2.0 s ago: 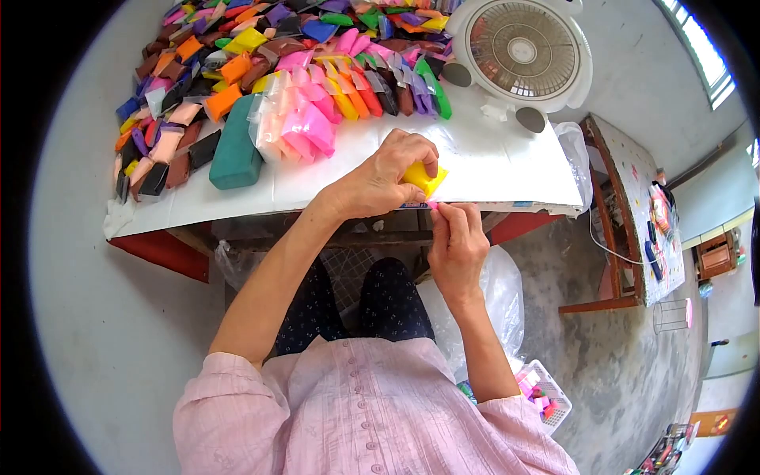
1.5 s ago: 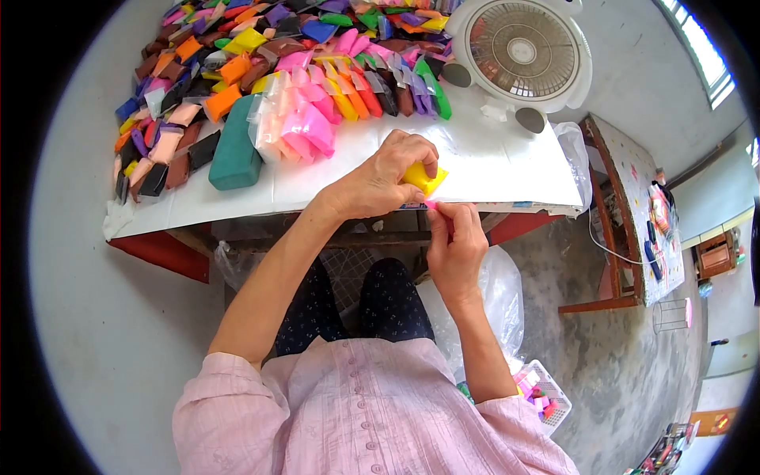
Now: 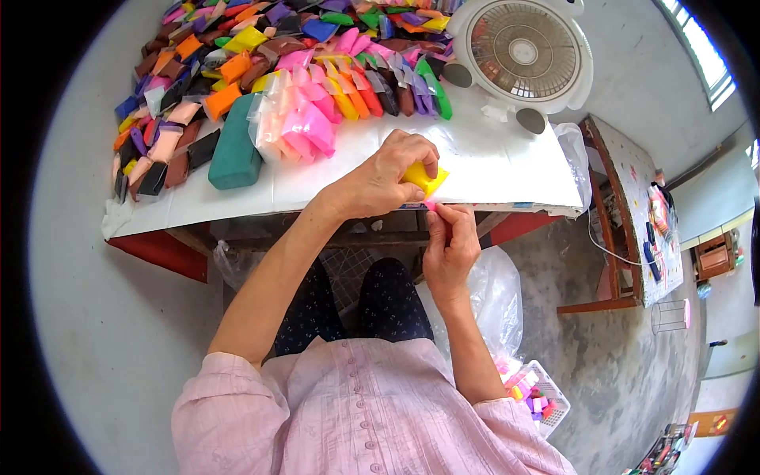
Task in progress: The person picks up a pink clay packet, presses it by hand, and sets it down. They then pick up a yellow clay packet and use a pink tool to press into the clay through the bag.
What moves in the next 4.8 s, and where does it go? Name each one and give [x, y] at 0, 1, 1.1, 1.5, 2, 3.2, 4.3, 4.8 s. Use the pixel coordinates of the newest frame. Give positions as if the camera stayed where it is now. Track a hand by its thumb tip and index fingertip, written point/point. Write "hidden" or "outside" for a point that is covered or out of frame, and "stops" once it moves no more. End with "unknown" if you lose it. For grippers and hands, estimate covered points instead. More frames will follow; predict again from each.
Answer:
small pink tool: [431, 207] [434, 209] [434, 209] [432, 207] [431, 207] [433, 207] [453, 205] [448, 210]
right hand: [433, 211]/[439, 209] [435, 215]/[441, 212] [435, 214]/[440, 210] [433, 211]/[439, 210] [432, 212]/[435, 211] [437, 212]/[434, 209] [459, 208]/[451, 208] [448, 217]/[453, 217]

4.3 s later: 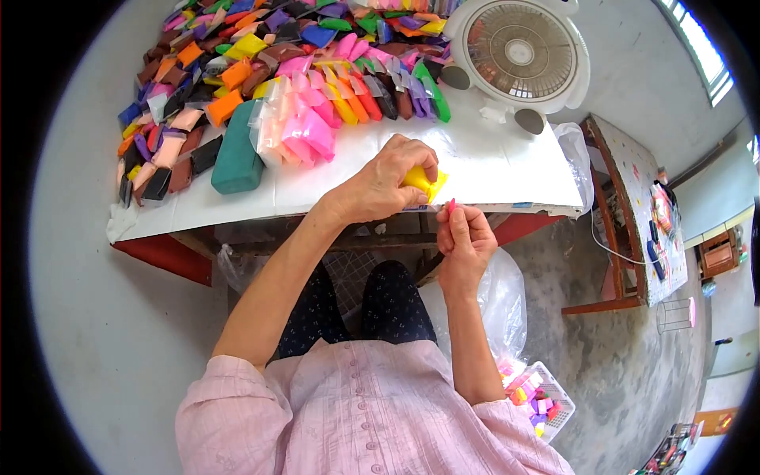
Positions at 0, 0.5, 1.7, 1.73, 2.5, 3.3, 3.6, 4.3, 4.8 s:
small pink tool: [451, 207] [446, 212] [435, 210] [435, 210] [435, 212] [450, 213] [445, 213] [437, 210] [436, 212]
right hand: [457, 210]/[449, 210] [447, 218]/[451, 219] [436, 215]/[441, 214] [436, 214]/[440, 213] [444, 214]/[438, 212] [455, 215]/[451, 214] [450, 217]/[448, 218] [440, 214]/[444, 214] [441, 212]/[444, 216]

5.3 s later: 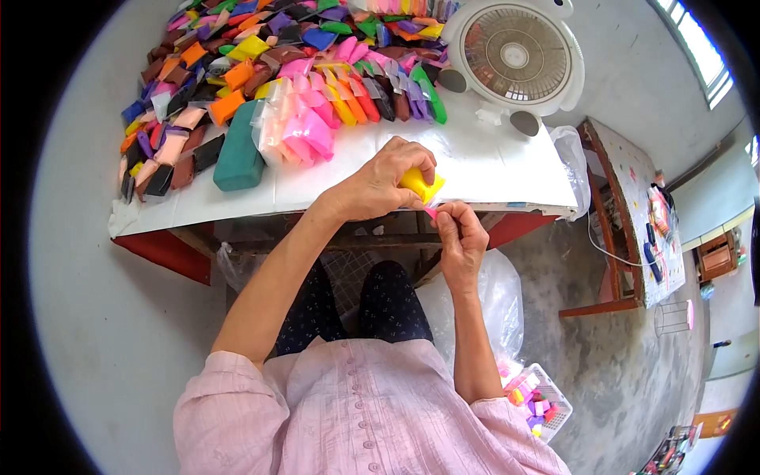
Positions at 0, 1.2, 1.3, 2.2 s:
yellow clay packet: [420, 184] [417, 177] [415, 173] [408, 162]
left hand: [415, 208]/[424, 181] [426, 182]/[430, 165] [425, 182]/[428, 166] [417, 165]/[419, 151]
right hand: [438, 210]/[439, 217] [437, 200]/[433, 204] [444, 197]/[437, 198] [443, 161]/[439, 169]

